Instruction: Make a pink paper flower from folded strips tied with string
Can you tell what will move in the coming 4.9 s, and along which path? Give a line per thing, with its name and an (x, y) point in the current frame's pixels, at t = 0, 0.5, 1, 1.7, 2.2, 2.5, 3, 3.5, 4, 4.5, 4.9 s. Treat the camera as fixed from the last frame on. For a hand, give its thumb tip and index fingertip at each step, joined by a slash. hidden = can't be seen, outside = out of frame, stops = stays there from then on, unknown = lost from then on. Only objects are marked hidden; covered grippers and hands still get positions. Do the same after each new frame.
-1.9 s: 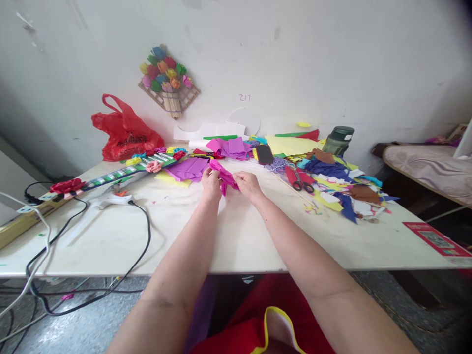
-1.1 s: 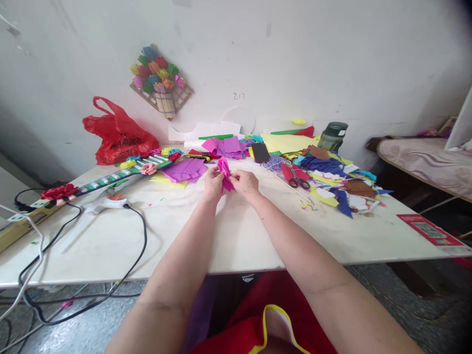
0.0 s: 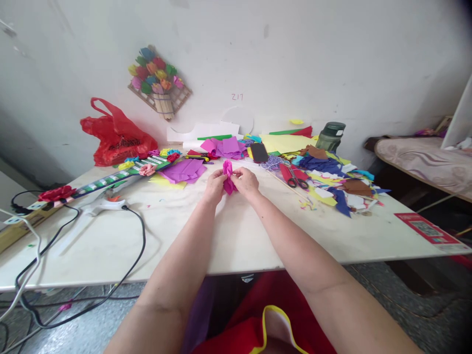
left hand: (230, 177)/(228, 173) (234, 179)/(232, 172) (234, 180)/(235, 173) (234, 179)/(232, 180) (233, 180)/(231, 181) (231, 179)/(229, 178) (229, 181)/(230, 177) (228, 178)/(233, 179) (236, 182)/(236, 181) (234, 177)/(230, 180) (223, 167)/(220, 173)
right hand: (231, 176)/(233, 174) (234, 177)/(234, 177) (234, 176)/(236, 178) (237, 174)/(240, 174) (237, 178)/(238, 175) (238, 179)/(236, 175) (241, 169)/(236, 173) (238, 179)/(236, 174) (238, 168)/(239, 169) (232, 171)/(235, 177) (231, 182)/(235, 179)

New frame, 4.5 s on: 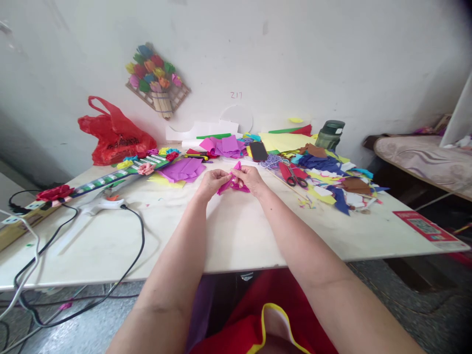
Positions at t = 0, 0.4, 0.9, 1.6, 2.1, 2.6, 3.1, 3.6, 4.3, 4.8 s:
pink folded paper strip bundle: (231, 177) (219, 171) (217, 170) (216, 169) (224, 173) (227, 174) (229, 174) (229, 175) (231, 179) (235, 174)
pink folded paper strip: (242, 188) (242, 188) (231, 186) (236, 176) (230, 173) (229, 177) (230, 177) (230, 178) (228, 182) hidden
left hand: (234, 176)/(230, 179) (222, 166)/(220, 171) (220, 166)/(219, 170) (220, 166)/(218, 171) (228, 170)/(224, 174) (228, 173)/(228, 174) (229, 173)/(229, 174) (231, 173)/(230, 174) (230, 177)/(230, 179) (238, 171)/(236, 178)
right hand: (231, 170)/(234, 176) (230, 181)/(234, 177) (239, 188)/(238, 186) (240, 175)/(239, 179) (233, 172)/(234, 172) (232, 175)/(233, 173) (233, 174)/(234, 174) (232, 175)/(234, 175) (230, 170)/(231, 173) (235, 167)/(238, 171)

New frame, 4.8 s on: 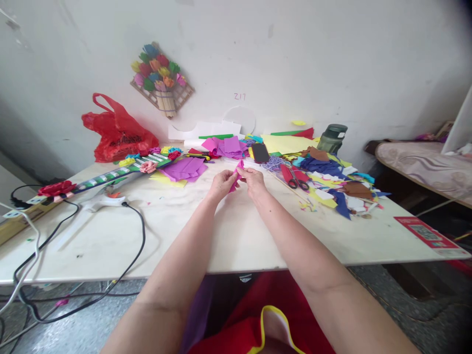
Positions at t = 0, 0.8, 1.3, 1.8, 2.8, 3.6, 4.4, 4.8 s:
pink folded paper strip bundle: (237, 175) (206, 163) (209, 172) (215, 176) (212, 172) (221, 171) (223, 173) (227, 173)
pink folded paper strip: (220, 188) (220, 188) (220, 188) (222, 186) (224, 179) (227, 180) (232, 172) (228, 174)
left hand: (240, 172)/(237, 179) (207, 158)/(209, 164) (211, 165)/(212, 172) (219, 168)/(218, 174) (214, 165)/(215, 170) (220, 169)/(221, 170) (224, 170)/(224, 172) (227, 172)/(226, 175)
right hand: (237, 168)/(240, 172) (234, 172)/(233, 175) (228, 184)/(226, 184) (225, 184)/(226, 188) (232, 183)/(230, 186) (229, 175)/(227, 180) (232, 173)/(234, 177) (229, 175)/(231, 177)

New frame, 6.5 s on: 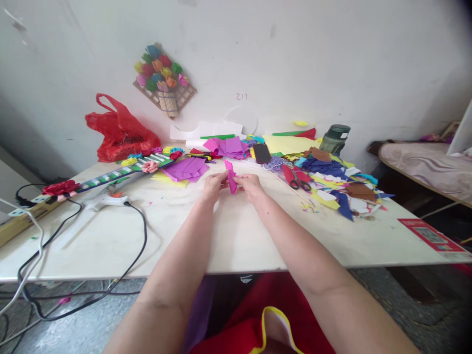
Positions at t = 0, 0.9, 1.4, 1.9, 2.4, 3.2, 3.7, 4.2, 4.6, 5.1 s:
pink folded paper strip bundle: (231, 177) (231, 178) (234, 180) (233, 179) (233, 177) (235, 177) (238, 180) (239, 177) stops
left hand: (230, 172)/(230, 176) (230, 175)/(231, 176) (235, 177)/(235, 177) (234, 174)/(236, 175) (228, 168)/(234, 176) (236, 177)/(232, 182) (241, 177)/(236, 184) (240, 178)/(235, 184) (240, 178)/(237, 185) (243, 178)/(240, 185)
right hand: (232, 177)/(234, 179) (241, 164)/(232, 174) (242, 176)/(229, 173) (239, 175)/(231, 169) (238, 173)/(237, 173) (235, 169)/(237, 177) (238, 173)/(239, 179) unknown

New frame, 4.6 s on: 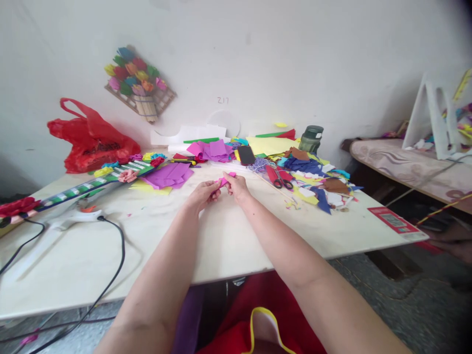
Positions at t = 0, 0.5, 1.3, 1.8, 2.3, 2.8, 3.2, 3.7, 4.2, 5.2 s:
pink folded paper strip bundle: (224, 181) (226, 181) (228, 180) (230, 180) (230, 180) (230, 180) (231, 180) (230, 180) (221, 175) (173, 159)
light purple string: hidden hidden hidden hidden hidden hidden (263, 168) (264, 163) (248, 167) (219, 170)
left hand: (224, 182)/(222, 189) (227, 181)/(225, 189) (229, 181)/(225, 190) (230, 182)/(226, 190) (230, 182)/(226, 190) (231, 181)/(226, 190) (230, 181)/(226, 190) (230, 181)/(227, 188) (221, 175)/(225, 177) (174, 162)/(184, 168)
right hand: (223, 172)/(227, 182) (229, 169)/(232, 181) (261, 169)/(259, 167) (267, 174)/(277, 175) (283, 175)/(282, 174) (290, 167)/(291, 164) (266, 176)/(267, 174) (265, 158)/(265, 159) (242, 159)/(242, 160) (252, 164)/(254, 164)

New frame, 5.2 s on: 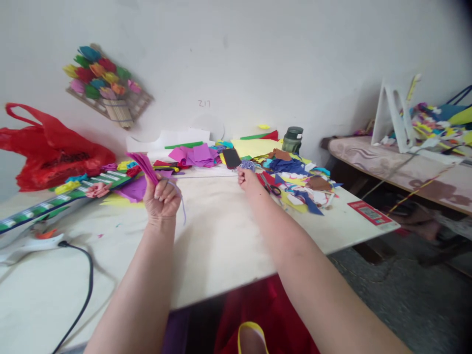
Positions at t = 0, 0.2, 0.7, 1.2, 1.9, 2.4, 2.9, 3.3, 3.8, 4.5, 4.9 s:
pink folded paper strip bundle: (147, 170) (167, 172) (191, 179) (196, 181) (199, 184) (198, 185) (199, 187) stops
light purple string: (203, 177) (206, 183) (215, 186) (217, 199) (211, 198) (213, 190) (208, 198) (208, 199) (208, 195) (210, 196) (213, 204)
left hand: (150, 173)/(161, 178) (166, 176)/(171, 181) (190, 181)/(193, 185) (194, 185)/(195, 188) (197, 185)/(201, 188) (195, 187)/(200, 189) (197, 187)/(203, 189) stops
right hand: (237, 168)/(239, 168) (238, 158)/(237, 153) (245, 153)/(244, 145) (231, 166)/(235, 167) (211, 187)/(209, 188) (220, 180)/(216, 177) (211, 189)/(209, 191) (208, 195)/(201, 190) (212, 186)/(210, 186) (212, 193)/(202, 186) (206, 196)/(207, 198)

